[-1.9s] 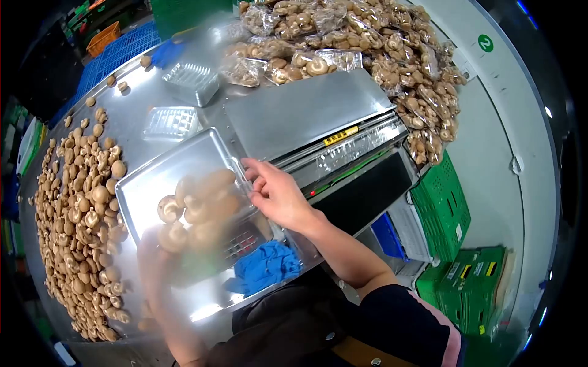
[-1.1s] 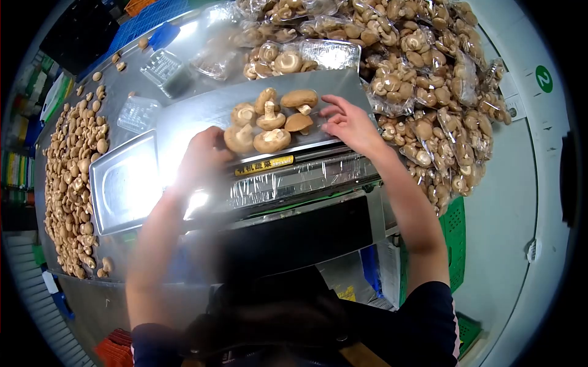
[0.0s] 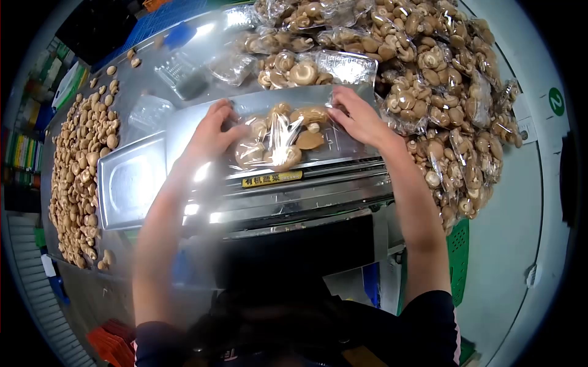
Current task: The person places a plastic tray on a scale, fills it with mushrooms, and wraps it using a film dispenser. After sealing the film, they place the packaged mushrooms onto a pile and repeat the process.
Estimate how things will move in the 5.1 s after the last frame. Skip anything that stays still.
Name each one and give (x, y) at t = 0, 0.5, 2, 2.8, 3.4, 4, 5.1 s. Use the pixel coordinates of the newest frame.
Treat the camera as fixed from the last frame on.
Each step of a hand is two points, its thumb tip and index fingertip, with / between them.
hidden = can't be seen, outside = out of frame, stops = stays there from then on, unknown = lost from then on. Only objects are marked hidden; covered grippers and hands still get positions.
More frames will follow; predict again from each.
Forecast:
clear plastic tray of mushrooms: (280, 138) (295, 251) (233, 358) hidden hidden hidden hidden
clear plastic tray of mushrooms: hidden hidden hidden hidden hidden (106, 139) (161, 102)
clear plastic wrapping film: (283, 138) (300, 220) (267, 201) stops
left hand: (245, 126)/(236, 108) (244, 236)/(242, 239) (216, 362)/(251, 342) (184, 286)/(192, 284) (117, 261)/(105, 254) (76, 198)/(66, 193) (105, 336)/(106, 332)
right hand: (331, 109)/(337, 103) (345, 227)/(345, 230) (219, 306)/(219, 300) (280, 115)/(260, 115) (116, 238)/(120, 238) (110, 146)/(109, 131) (168, 110)/(167, 86)

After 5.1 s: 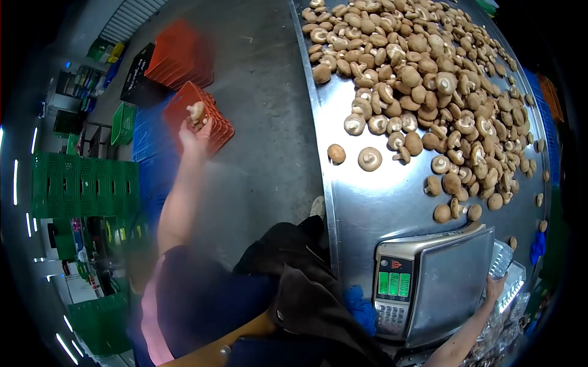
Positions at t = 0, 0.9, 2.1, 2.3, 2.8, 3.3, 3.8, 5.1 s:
clear plastic tray of mushrooms: (499, 260) (465, 244) (402, 135) (402, 144) (444, 229) (445, 294) (447, 305) (448, 297)
left hand: (193, 118)/(201, 115) (396, 163)/(391, 146) (387, 121)/(391, 112) (384, 133)/(388, 124) (426, 216)/(435, 207) (443, 281)/(449, 271) (419, 317)/(465, 312) (425, 207)/(435, 191)
right hand: (490, 275)/(506, 272) (483, 264)/(485, 250) (432, 149)/(435, 142) (431, 166)/(436, 160) (461, 265)/(469, 257) (434, 325)/(441, 324) (443, 330)/(461, 331) (437, 338)/(446, 335)

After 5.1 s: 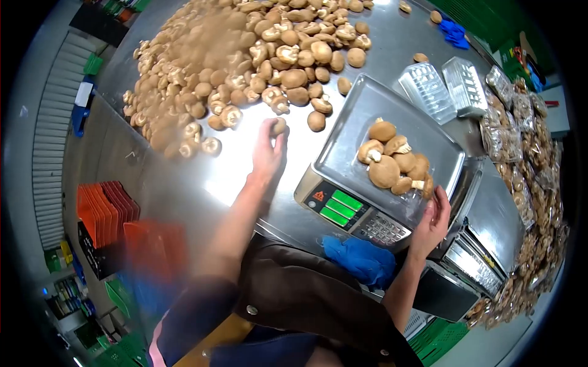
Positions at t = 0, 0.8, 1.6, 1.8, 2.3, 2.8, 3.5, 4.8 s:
clear plastic tray of mushrooms: (397, 163) (397, 163) (397, 163) (397, 163) (399, 166) (442, 222) (507, 245) (508, 247)
brown mushroom: (278, 127) (370, 156) (420, 179) (423, 188) (416, 181) (455, 241) (514, 256) (513, 259)
clear plastic wrapping film: (473, 267) (473, 267) (473, 267) (473, 267) (473, 267) (473, 267) (473, 267) (494, 226)
left hand: (283, 137)/(273, 121) (351, 161)/(359, 132) (410, 194)/(430, 177) (400, 185)/(411, 155) (357, 157)/(366, 141) (402, 206)/(413, 188) (498, 239)/(500, 228) (506, 245)/(509, 216)
right hand: (432, 203)/(440, 190) (432, 208)/(444, 196) (430, 210)/(443, 199) (434, 208)/(445, 198) (436, 187)/(435, 176) (468, 250)/(472, 238) (517, 259)/(518, 250) (520, 248)/(519, 245)

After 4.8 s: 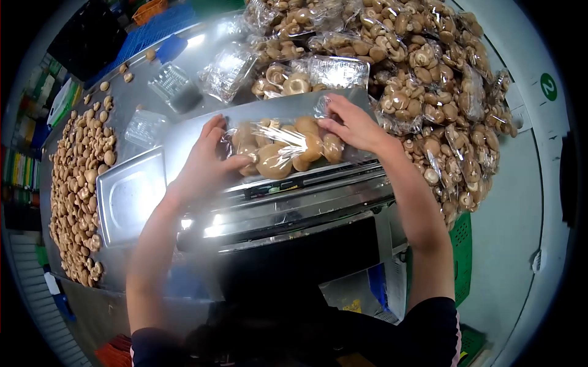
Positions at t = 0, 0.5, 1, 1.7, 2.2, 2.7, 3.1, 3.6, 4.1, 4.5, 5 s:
clear plastic tray of mushrooms: (283, 147) (299, 261) (263, 298) (211, 358) (193, 354) (226, 183) hidden hidden hidden hidden hidden
brown mushroom: (310, 147) (324, 271) (276, 302) hidden hidden hidden hidden hidden hidden hidden hidden
clear plastic wrapping film: (283, 142) (300, 230) (291, 285) (282, 202) (282, 202) (282, 202) (282, 202) hidden hidden hidden hidden
left hand: (245, 159)/(231, 130) (252, 257)/(250, 251) (194, 272)/(193, 290) (190, 332)/(190, 328) (184, 357)/(221, 349) (184, 286)/(201, 286) (178, 295)/(187, 295) (114, 279)/(114, 274) (86, 262)/(81, 269) (77, 239)/(68, 241) (81, 240)/(74, 245)
right hand: (324, 119)/(330, 116) (345, 234)/(348, 238) (336, 264)/(341, 284) (190, 339)/(193, 341) (224, 334)/(213, 322) (283, 154)/(282, 165) (305, 70)/(295, 85) (125, 175)/(127, 173) (123, 138)/(125, 127) (142, 145)/(141, 116) (133, 150)/(130, 124)

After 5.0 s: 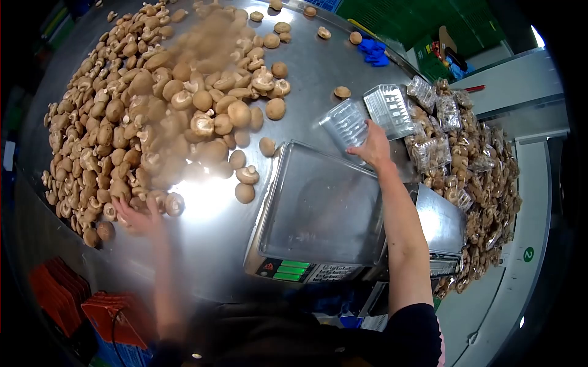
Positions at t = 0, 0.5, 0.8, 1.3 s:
clear plastic tray: (346, 127) (329, 121) (187, 252) (155, 187)
left hand: (149, 197)/(122, 196) (174, 233)/(159, 210) (159, 262)/(163, 260) (131, 212)/(132, 208)
right hand: (351, 150)/(368, 122) (349, 129)/(344, 115) (198, 238)/(197, 218) (178, 191)/(175, 181)

